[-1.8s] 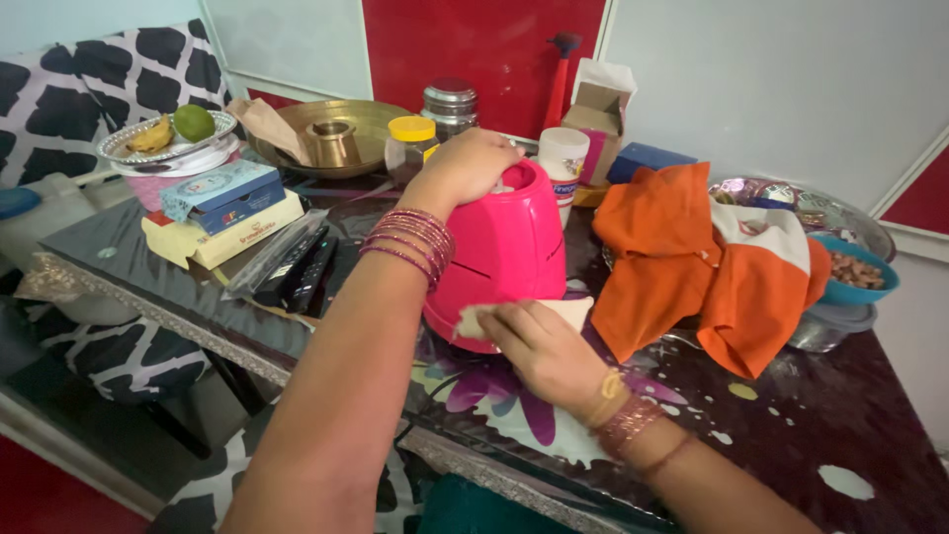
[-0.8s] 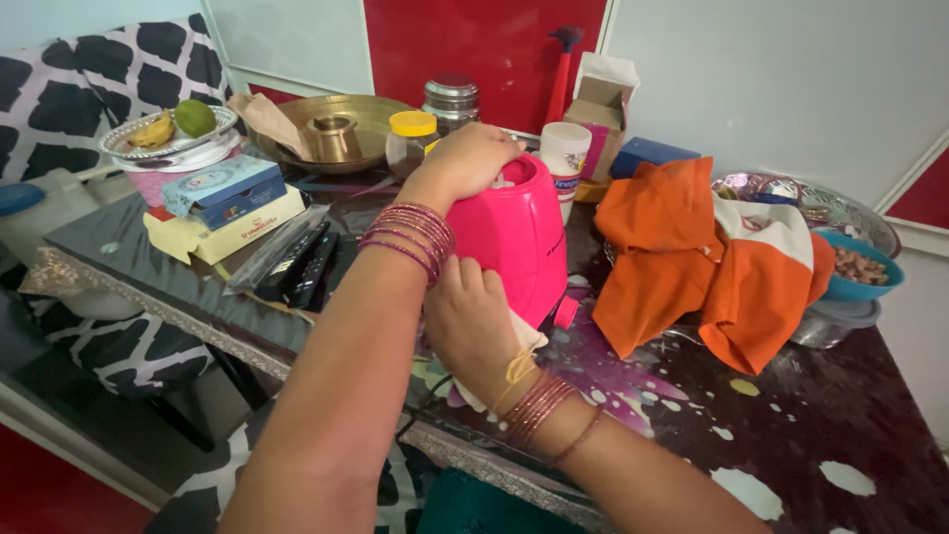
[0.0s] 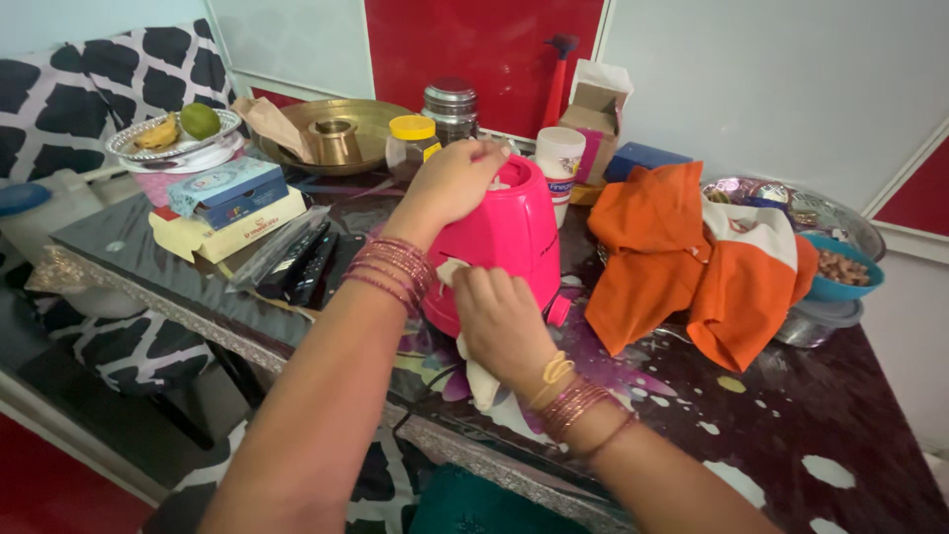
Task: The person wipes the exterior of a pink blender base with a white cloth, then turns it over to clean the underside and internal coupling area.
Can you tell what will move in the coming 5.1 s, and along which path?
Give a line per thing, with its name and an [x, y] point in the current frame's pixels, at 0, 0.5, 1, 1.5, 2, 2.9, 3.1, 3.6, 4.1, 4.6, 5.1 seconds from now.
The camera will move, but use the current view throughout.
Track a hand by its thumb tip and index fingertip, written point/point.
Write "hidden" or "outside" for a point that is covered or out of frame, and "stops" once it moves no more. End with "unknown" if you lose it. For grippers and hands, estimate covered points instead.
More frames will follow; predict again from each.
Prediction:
pink and black blender base: [500, 242] [509, 246] [510, 244] [493, 262] [492, 263] [496, 251] [490, 248] [489, 245] [487, 245] [485, 246] [497, 251]
white cloth: [477, 353] [518, 346] [495, 317] [528, 257] [528, 264] [529, 291] [524, 301] [524, 302] [517, 307] [521, 303] [565, 299]
left hand: [506, 150]/[500, 153] [559, 127]/[505, 168] [536, 109]/[500, 158] [536, 114]/[506, 157] [531, 113]/[500, 159] [532, 107]/[498, 160] [533, 115]/[513, 139] [478, 108]/[492, 145] [471, 112]/[486, 153] [469, 113]/[483, 149] [540, 226]/[497, 152]
right hand: [467, 309]/[461, 273] [515, 309]/[507, 282] [510, 303]/[506, 268] [548, 214]/[551, 196] [557, 229]/[558, 211] [541, 276]/[538, 253] [549, 268]/[545, 249] [543, 274]/[544, 256] [539, 284]/[533, 260] [540, 278]/[538, 257] [598, 248]/[590, 242]

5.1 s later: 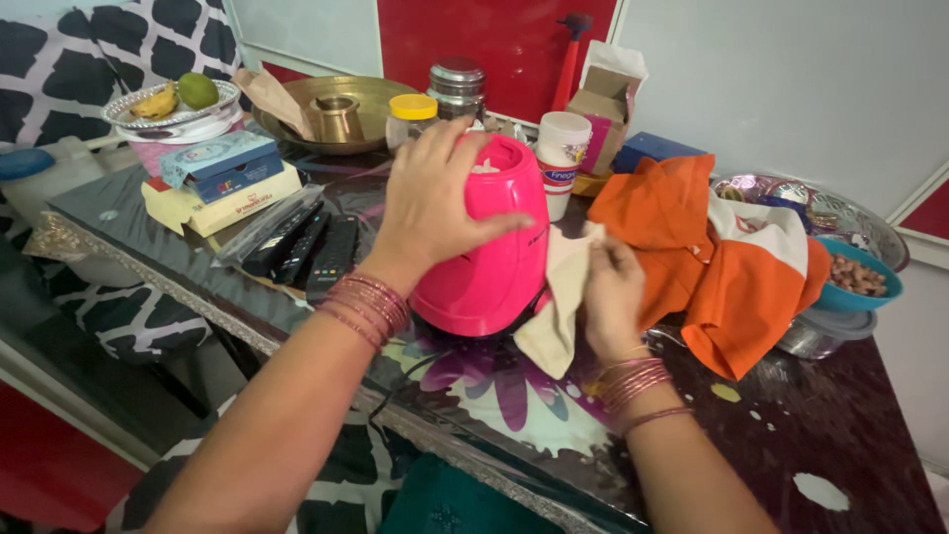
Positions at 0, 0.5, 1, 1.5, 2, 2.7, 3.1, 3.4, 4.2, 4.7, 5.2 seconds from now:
pink and black blender base: [482, 245] [482, 251] [440, 218] [438, 206] [449, 217] [474, 250] [486, 252] [481, 250] [477, 243] [473, 253] [477, 245]
white cloth: [560, 297] [565, 343] [552, 361] [607, 391] [710, 366] [581, 371] [592, 350] [635, 354] [668, 362] [552, 260] [502, 256]
black power cord: [397, 386] [397, 386] [397, 386] [529, 424] [793, 302] [657, 348] [686, 318] [712, 316] [539, 394] stops
left hand: [528, 220]/[486, 139] [545, 207]/[508, 152] [442, 128]/[395, 113] [436, 117]/[382, 112] [456, 149]/[386, 126] [456, 153]/[434, 165] [452, 149]/[444, 161] [435, 158]/[423, 179] [426, 163]/[431, 180] [508, 155]/[491, 169] [516, 169]/[502, 177]
right hand: [598, 245]/[590, 239] [564, 270]/[551, 307] [454, 381]/[436, 350] [581, 382]/[568, 362] [733, 250]/[709, 306] [570, 278]/[538, 305] [581, 252]/[562, 276] [612, 273]/[592, 277] [670, 299]/[654, 269] [559, 209]/[560, 192] [492, 274]/[490, 254]

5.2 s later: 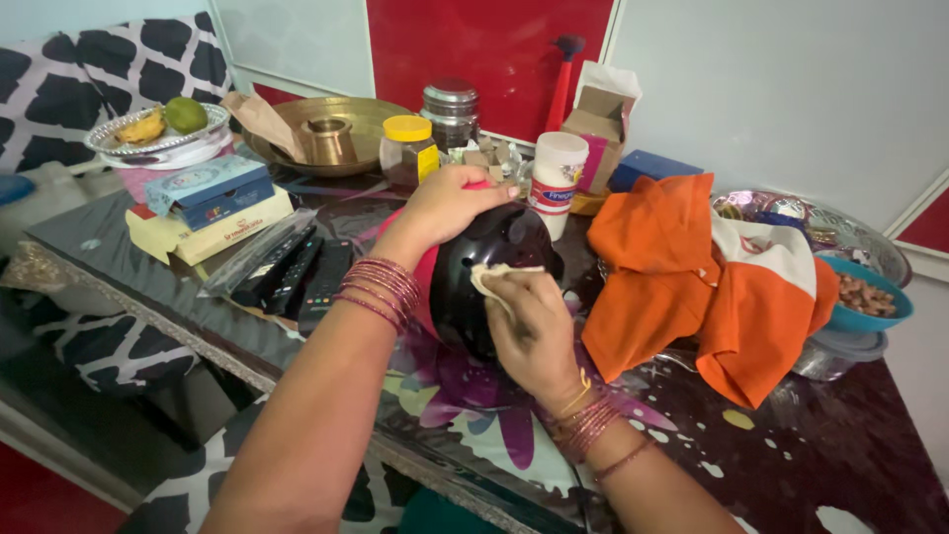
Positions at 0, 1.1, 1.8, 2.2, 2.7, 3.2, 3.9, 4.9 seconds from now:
white cloth: [501, 285] [490, 309] [485, 309] [498, 345] [483, 349] [496, 320] [528, 281] [525, 281]
left hand: [514, 192]/[499, 200] [516, 197]/[500, 203] [516, 196]/[499, 204] [513, 195]/[495, 197] [513, 194]/[496, 197] [504, 180]/[493, 197] [465, 135]/[482, 169] [464, 136]/[485, 180]
right hand: [491, 303]/[490, 283] [496, 313]/[482, 293] [484, 306]/[481, 287] [482, 324]/[483, 307] [469, 314]/[473, 293] [512, 266]/[517, 254] [507, 195]/[512, 207] [495, 203]/[493, 195]

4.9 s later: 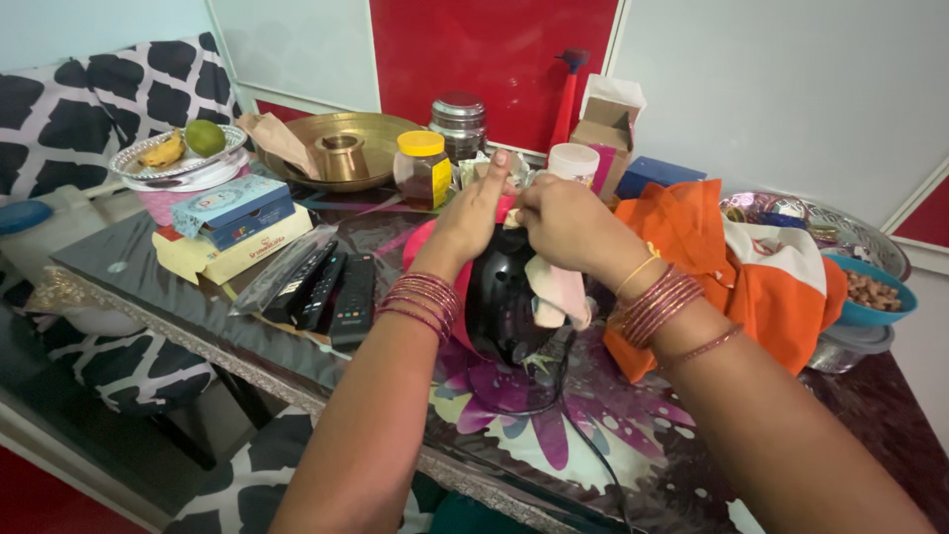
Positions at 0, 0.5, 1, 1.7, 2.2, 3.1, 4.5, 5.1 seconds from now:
white cloth: [556, 289] [560, 286] [555, 301] [554, 308] [556, 303] [574, 340] [551, 322] [547, 325]
left hand: [495, 154]/[509, 194] [497, 155]/[511, 196] [497, 154]/[511, 191] [499, 160]/[514, 196] [497, 160]/[511, 197] [507, 167]/[515, 199] stops
right hand: [525, 216]/[522, 209] [535, 209]/[535, 205] [525, 231]/[527, 227] [568, 226]/[565, 226] [560, 249]/[546, 230] [583, 284]/[576, 264] [552, 295]/[543, 268] [551, 299]/[542, 276]

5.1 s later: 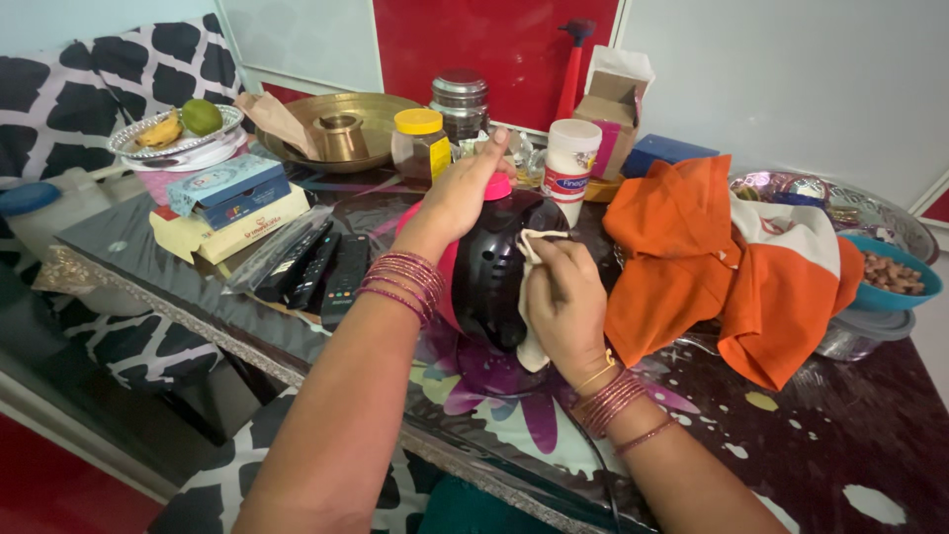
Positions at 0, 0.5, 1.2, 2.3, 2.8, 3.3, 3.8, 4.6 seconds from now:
pink and black blender base: [485, 264] [485, 262] [485, 261] [484, 253] [486, 250] [487, 258] [486, 263] [467, 257]
white cloth: [532, 297] [560, 304] [587, 298] [508, 363] [513, 271] [505, 299] [535, 312] [530, 339]
left hand: [496, 135]/[509, 174] [492, 134]/[508, 171] [493, 134]/[507, 172] [483, 123]/[515, 176] [476, 124]/[511, 181] [483, 131]/[494, 151] [489, 137]/[511, 180] [565, 359]/[561, 314]
right hand: [538, 270]/[527, 246] [595, 260]/[596, 252] [625, 244]/[615, 229] [483, 325]/[443, 278] [503, 324]/[460, 282] [516, 323]/[485, 286] [538, 285]/[529, 256] [538, 292]/[525, 265]

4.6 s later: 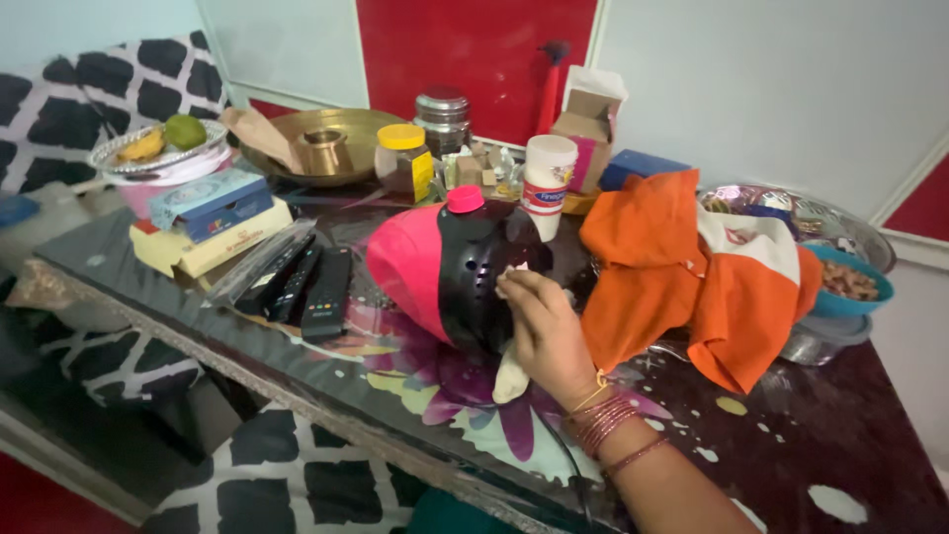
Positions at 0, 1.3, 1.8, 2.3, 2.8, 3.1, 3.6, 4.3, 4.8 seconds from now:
white cloth: [513, 353] [513, 323] [514, 332] [570, 302] [524, 327] [534, 335] [528, 346] [541, 344] [549, 346]
left hand: [539, 372]/[535, 329] [461, 412]/[478, 383] [460, 377]/[476, 363] [501, 194]/[485, 186] [497, 196]/[476, 189] [497, 196]/[480, 196] stops
right hand: [519, 307]/[507, 280] [488, 247]/[459, 224] [523, 285]/[494, 276] [593, 259]/[594, 250] [517, 311]/[515, 296] [527, 325]/[524, 312] [522, 337]/[507, 326] [538, 328]/[523, 318] [544, 329]/[537, 322]

